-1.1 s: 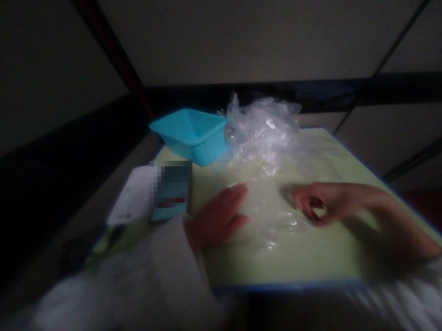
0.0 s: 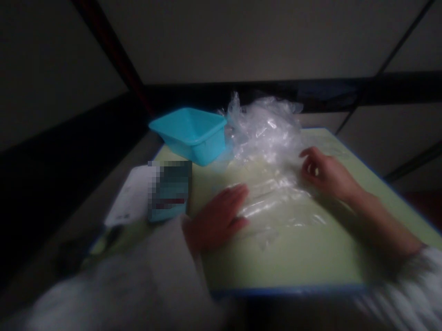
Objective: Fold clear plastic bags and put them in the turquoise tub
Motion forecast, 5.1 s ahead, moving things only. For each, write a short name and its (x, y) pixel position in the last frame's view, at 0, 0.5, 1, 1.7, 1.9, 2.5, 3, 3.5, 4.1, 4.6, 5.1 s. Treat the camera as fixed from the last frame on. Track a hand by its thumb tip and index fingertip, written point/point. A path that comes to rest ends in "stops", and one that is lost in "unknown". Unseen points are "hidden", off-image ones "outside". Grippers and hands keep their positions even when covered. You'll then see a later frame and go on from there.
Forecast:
clear plastic bag: (275, 202) (273, 203) (272, 204) (271, 208) (271, 209) (271, 219) (276, 220) (274, 219) (267, 226) (281, 219) (272, 219)
left hand: (247, 221)/(250, 194) (247, 221)/(250, 194) (248, 222)/(251, 194) (248, 221)/(250, 194) (248, 223)/(252, 194) (248, 232)/(253, 196) (291, 314)/(276, 239) (286, 311)/(264, 244) (238, 291)/(221, 234) (298, 228)/(279, 199) (254, 227)/(246, 202)
right hand: (303, 173)/(297, 160) (297, 228)/(293, 220) (302, 237)/(289, 228) (317, 254)/(290, 237) (336, 263)/(297, 241) (304, 240)/(293, 234) (274, 304)/(270, 253) (290, 292)/(277, 255) (305, 311)/(303, 249) (289, 221)/(285, 192) (287, 221)/(286, 191)

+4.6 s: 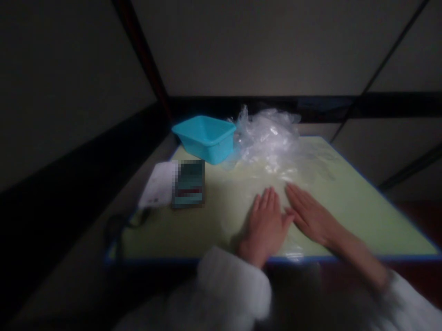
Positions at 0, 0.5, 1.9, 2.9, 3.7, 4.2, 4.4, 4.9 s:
clear plastic bag: (280, 210) (272, 209) (273, 215) stops
left hand: (294, 216)/(278, 193) (257, 216)/(250, 195) (262, 212)/(267, 190) (251, 225)/(261, 200) (247, 215)/(251, 189) (245, 211)/(249, 183) (251, 213)/(257, 190) (252, 216)/(258, 192)
right hand: (287, 212)/(284, 187) (285, 211)/(284, 186) (271, 191)/(262, 173) (266, 192)/(259, 177) (277, 187)/(271, 170) (276, 187)/(269, 166) (268, 194)/(260, 170) (273, 193)/(267, 172)

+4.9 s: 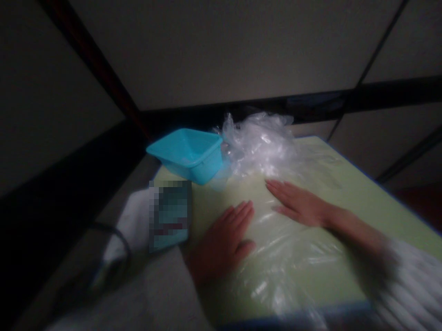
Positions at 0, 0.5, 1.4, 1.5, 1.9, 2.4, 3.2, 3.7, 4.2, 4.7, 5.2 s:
left hand: (253, 245)/(257, 213) (251, 247)/(254, 212) (251, 243)/(253, 210) (251, 244)/(253, 210) (252, 245)/(252, 209) (250, 240)/(250, 206) (251, 239)/(258, 210) (253, 245)/(256, 212) (245, 229)/(248, 211) (247, 229)/(250, 225) (246, 229)/(250, 224)
right hand: (275, 212)/(265, 187) (281, 211)/(272, 182) (268, 225)/(259, 192) (271, 222)/(262, 189) (280, 211)/(272, 182) (283, 196)/(275, 176) (280, 201)/(269, 181) (279, 210)/(273, 182) (286, 185)/(285, 187) (291, 182)/(288, 184) (292, 179)/(294, 180)

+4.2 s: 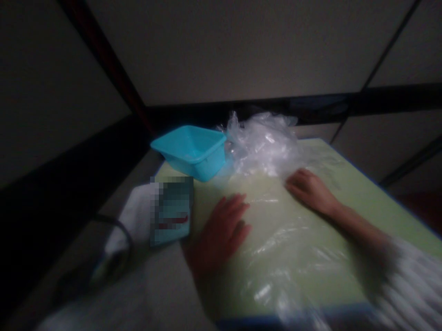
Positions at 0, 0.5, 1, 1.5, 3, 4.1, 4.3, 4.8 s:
left hand: (247, 227)/(250, 209) (248, 227)/(251, 223) (248, 227)/(251, 222) (251, 237)/(261, 225) (253, 246)/(264, 218) (242, 224)/(248, 210) (248, 230)/(252, 207) (253, 241)/(254, 208)
right hand: (288, 185)/(286, 187) (293, 182)/(290, 184) (294, 180)/(296, 180) (281, 190)/(280, 190) (281, 195)/(273, 178) (286, 187)/(278, 196) (279, 203)/(266, 193) (273, 241)/(256, 201)

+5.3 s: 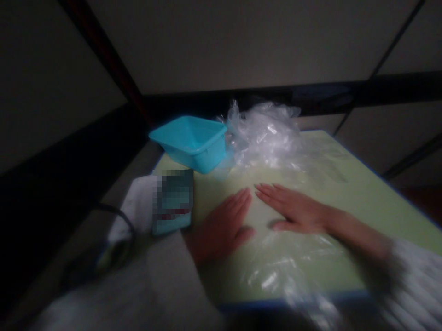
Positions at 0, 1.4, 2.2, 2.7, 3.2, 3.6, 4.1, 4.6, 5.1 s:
clear plastic bag: (280, 236) (281, 234) (284, 229) (285, 232) (283, 231) (283, 229) (278, 230) (275, 226) (277, 222)
left hand: (253, 232)/(254, 200) (246, 215)/(253, 189) (248, 226)/(253, 196) (259, 247)/(272, 215) (254, 256)/(259, 208) (263, 270)/(271, 218) (255, 229)/(261, 213) (254, 228)/(256, 234) (252, 219)/(252, 224)
right hand: (273, 232)/(256, 194) (295, 191)/(277, 174) (297, 174)/(299, 178) (331, 248)/(316, 246) (357, 267)/(332, 258) (349, 304)/(336, 294) outside/(317, 305) (324, 300)/(326, 307) (292, 217)/(299, 218)

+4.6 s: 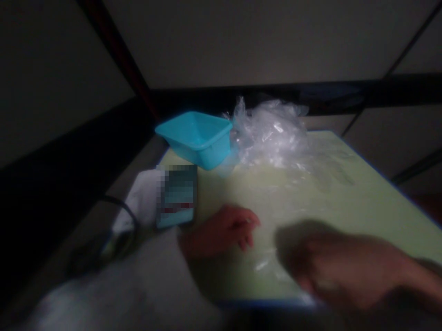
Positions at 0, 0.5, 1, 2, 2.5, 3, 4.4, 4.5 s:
clear plastic bag: (278, 226) (279, 222) (281, 224) (278, 222) (278, 222) (280, 224) (280, 240) (281, 240)
left hand: (255, 227)/(258, 232) (254, 217)/(254, 223) (267, 236)/(267, 236) (252, 241)/(244, 258) (250, 231)/(242, 238) (249, 223)/(254, 225) (243, 208)/(250, 199) (242, 208)/(249, 199)
right hand: (325, 304)/(327, 311) (295, 218)/(302, 220) (286, 226)/(284, 222) (284, 223)/(282, 220) (288, 199)/(294, 201) (293, 185)/(292, 192) (295, 184)/(287, 184) (293, 186)/(286, 186)

